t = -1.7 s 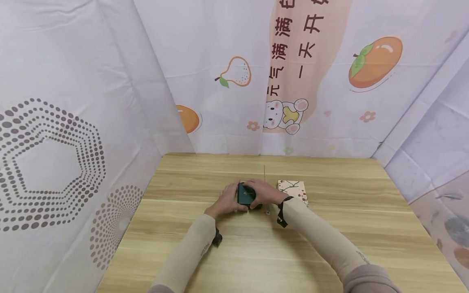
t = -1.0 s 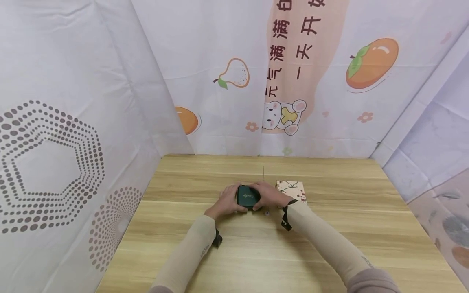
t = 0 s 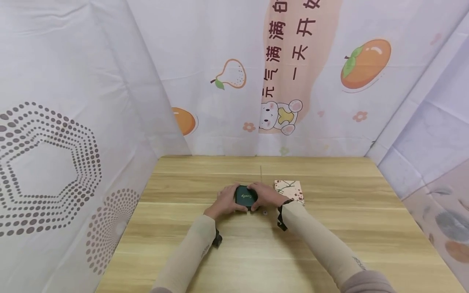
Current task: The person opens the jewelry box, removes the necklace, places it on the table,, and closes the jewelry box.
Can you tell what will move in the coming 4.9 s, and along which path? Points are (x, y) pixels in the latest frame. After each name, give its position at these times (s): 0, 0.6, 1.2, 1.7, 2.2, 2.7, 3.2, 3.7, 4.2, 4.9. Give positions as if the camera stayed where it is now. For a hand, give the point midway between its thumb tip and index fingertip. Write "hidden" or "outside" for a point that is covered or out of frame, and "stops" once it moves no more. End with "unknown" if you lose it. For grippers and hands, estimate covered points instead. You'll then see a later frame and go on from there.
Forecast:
left hand: (243, 198) (243, 198) (242, 198) (241, 196) (243, 194) (247, 189) (252, 186) unknown
right hand: (247, 201) (247, 201) (247, 200) (246, 198) (253, 192) (261, 188) (269, 185) (278, 185) (282, 186) (286, 189)

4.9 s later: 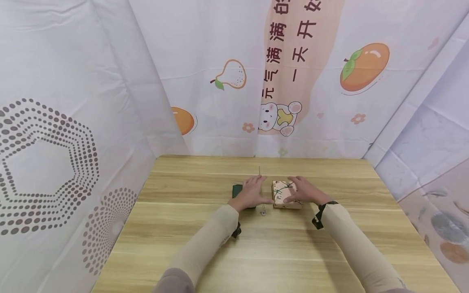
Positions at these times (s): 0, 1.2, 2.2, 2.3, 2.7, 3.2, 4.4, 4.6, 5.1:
left hand: (270, 190) (282, 193) (281, 195) stops

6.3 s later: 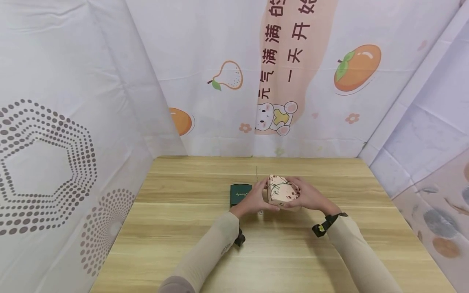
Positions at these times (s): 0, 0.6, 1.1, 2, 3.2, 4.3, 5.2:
floral cream box lid: (282, 189) (282, 186) (286, 182) (293, 185) (311, 193) (314, 219) (316, 220)
right hand: (283, 192) (283, 190) (286, 184) (294, 186) (312, 196) (315, 223) (318, 222)

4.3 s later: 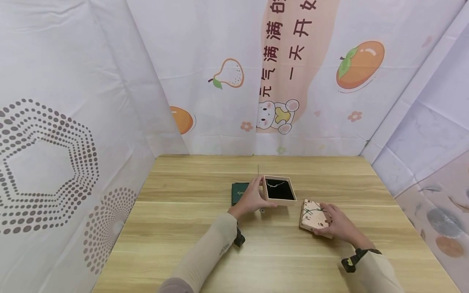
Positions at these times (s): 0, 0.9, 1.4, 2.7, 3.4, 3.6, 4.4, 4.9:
right hand: (317, 221) (320, 220) (322, 214) (314, 205) (307, 200) (305, 199) (295, 197) (294, 196)

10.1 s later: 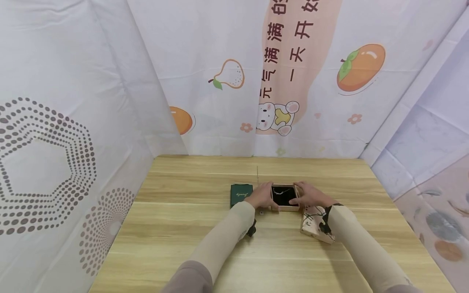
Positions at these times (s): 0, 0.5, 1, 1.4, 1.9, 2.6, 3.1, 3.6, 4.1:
right hand: (291, 193) (291, 186) (283, 191) (279, 197) (281, 198) (282, 199) (281, 195) (284, 191) (287, 187)

